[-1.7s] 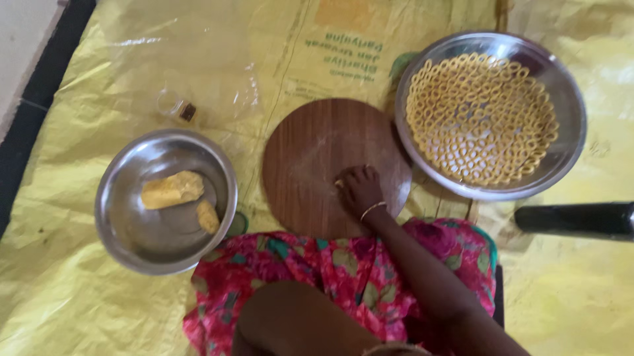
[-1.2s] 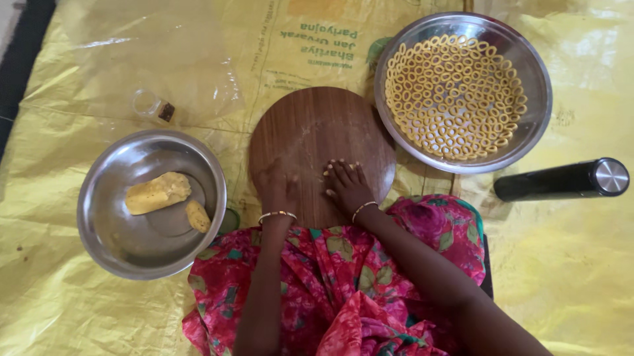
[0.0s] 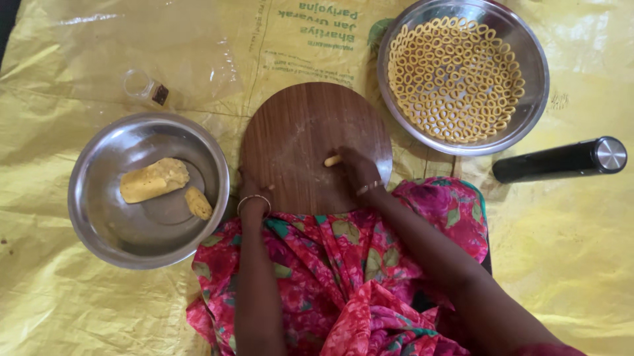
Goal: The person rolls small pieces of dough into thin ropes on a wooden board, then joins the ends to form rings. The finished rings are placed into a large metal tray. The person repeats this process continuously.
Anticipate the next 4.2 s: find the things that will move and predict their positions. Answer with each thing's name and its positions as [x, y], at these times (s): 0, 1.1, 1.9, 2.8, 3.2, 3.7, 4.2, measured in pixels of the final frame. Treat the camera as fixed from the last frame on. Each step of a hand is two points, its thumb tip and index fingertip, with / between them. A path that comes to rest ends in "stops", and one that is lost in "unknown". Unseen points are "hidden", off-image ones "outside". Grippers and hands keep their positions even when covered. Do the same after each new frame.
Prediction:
yellow dough rope: [334, 160] hidden [330, 150] [333, 152] [321, 124] [325, 153] [314, 139]
left hand: [271, 188]/[245, 170] [287, 169]/[277, 144] [299, 175]/[257, 147] stops
right hand: [342, 164]/[338, 150] [294, 146]/[294, 117] [341, 153]/[338, 141] [321, 185]/[318, 156] [282, 130]/[287, 98] [324, 176]/[320, 149] [303, 144]/[303, 118]

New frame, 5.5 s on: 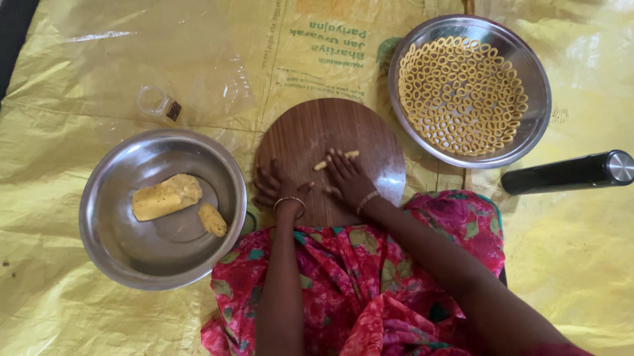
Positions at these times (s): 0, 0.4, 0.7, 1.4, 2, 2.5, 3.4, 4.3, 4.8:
yellow dough rope: [336, 160] [327, 142] [335, 165] [333, 159] [327, 154] hidden hidden hidden hidden
right hand: [326, 190]/[329, 158] [306, 156]/[306, 126] [325, 197]/[318, 171] [323, 184]/[313, 171] [304, 162]/[298, 152] [327, 182]/[336, 151] [326, 170]/[323, 142] [357, 171]/[353, 154] [322, 127]/[330, 101]

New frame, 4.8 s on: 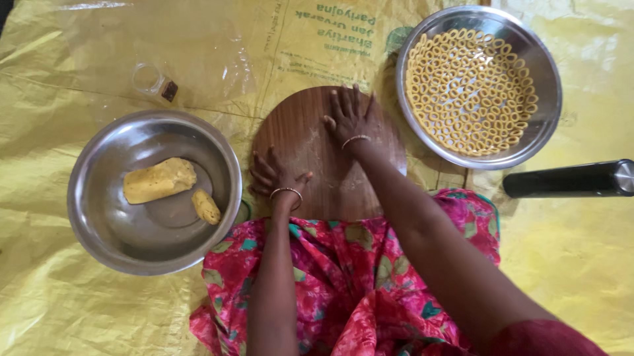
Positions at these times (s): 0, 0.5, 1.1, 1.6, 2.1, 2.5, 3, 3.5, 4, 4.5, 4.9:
yellow dough rope: hidden hidden [337, 163] [335, 165] [326, 135] [340, 162] [329, 135] [351, 161] [341, 152] [337, 135] [343, 162]
left hand: [312, 174]/[269, 146] [311, 174]/[268, 146] [308, 172]/[270, 145] [331, 173]/[328, 157] [315, 167]/[272, 146] [313, 165]/[272, 145] [318, 167]/[276, 146] [318, 166]/[276, 145] [308, 165]/[276, 144] [307, 162]/[275, 144] [307, 160]/[276, 144]
right hand: [325, 117]/[334, 90] [339, 166]/[335, 139] [336, 182]/[338, 161] [339, 174]/[339, 159] [318, 123]/[330, 95] [337, 179]/[344, 145] [319, 127]/[331, 97] [340, 195]/[342, 163] [316, 172]/[319, 140] [300, 141]/[298, 115] [324, 195]/[316, 171]

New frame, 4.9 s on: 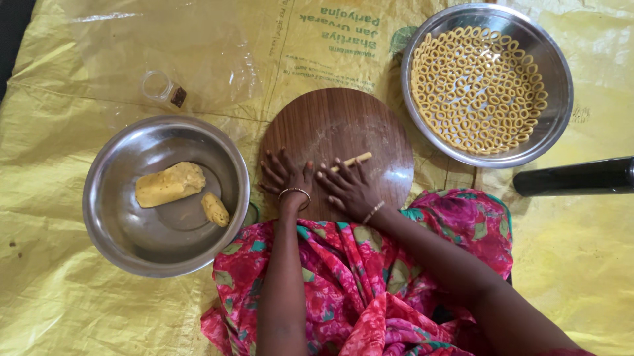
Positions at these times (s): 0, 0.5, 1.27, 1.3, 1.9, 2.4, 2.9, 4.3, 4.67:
yellow dough rope: [346, 163] [343, 154] [331, 152] [333, 156] [339, 136] [356, 156] [351, 145] [348, 132] [348, 152]
right hand: [328, 197]/[319, 173] [314, 173]/[311, 148] [328, 152]/[334, 123] [331, 159]/[340, 128] [340, 122]/[345, 96] [362, 175]/[368, 145] [351, 150]/[357, 121] [305, 143]/[305, 115] [316, 180]/[312, 153]

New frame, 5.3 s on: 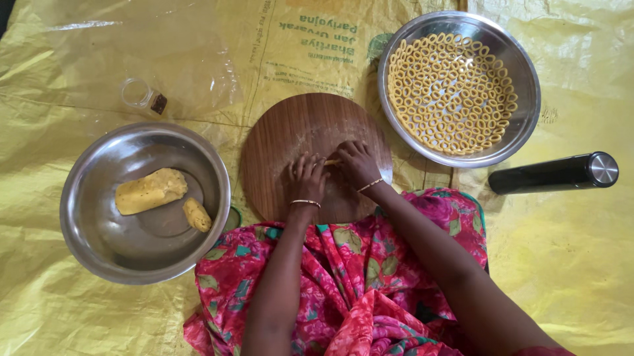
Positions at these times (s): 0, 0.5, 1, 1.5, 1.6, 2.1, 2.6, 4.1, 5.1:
yellow dough rope: [333, 161] [335, 161] [295, 149] [328, 155] [331, 159] [325, 162] [335, 152] [328, 148] [326, 147]
yellow dough rope: hidden hidden [324, 121] [307, 121] stops
left hand: [327, 175]/[323, 158] [330, 165]/[327, 159] [296, 147]/[293, 141] [322, 162]/[324, 145] [324, 164]/[322, 143] [308, 177]/[275, 153] [311, 179]/[275, 154] [306, 172]/[277, 152] [285, 158]/[266, 150]
right hand: [339, 166]/[338, 156] [343, 166]/[337, 157] [331, 117]/[326, 109] [348, 152]/[341, 143] [348, 159]/[342, 151] [342, 159]/[338, 151] [332, 172]/[344, 142] [308, 164]/[316, 131] [295, 164]/[297, 134]

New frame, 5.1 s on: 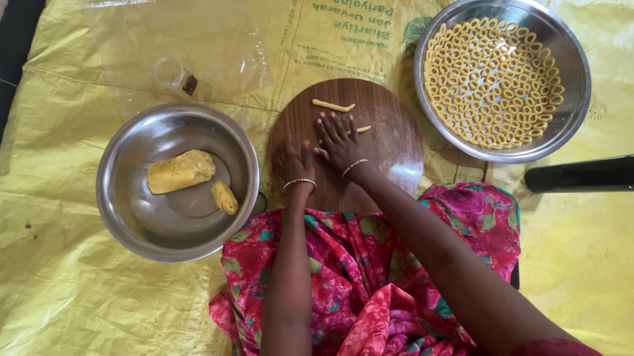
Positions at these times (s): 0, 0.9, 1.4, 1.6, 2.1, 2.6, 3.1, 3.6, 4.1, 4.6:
yellow dough rope: [349, 133] [349, 154] [347, 148] [346, 148] [349, 147] [349, 149] [352, 151] [352, 150] stops
left hand: [306, 143]/[287, 134] [298, 139]/[279, 133] [298, 138]/[280, 133] [298, 138]/[281, 133] [298, 137]/[282, 132] [299, 138]/[283, 132] [293, 138]/[282, 132] [297, 137]/[283, 132] stops
right hand: [316, 149]/[320, 119] [323, 194]/[321, 164] [322, 182]/[324, 152] [324, 177]/[324, 149] [329, 179]/[333, 149] [334, 179]/[339, 149] [338, 180]/[342, 150] [344, 181]/[348, 151] [349, 175]/[352, 147] [355, 173]/[360, 144]

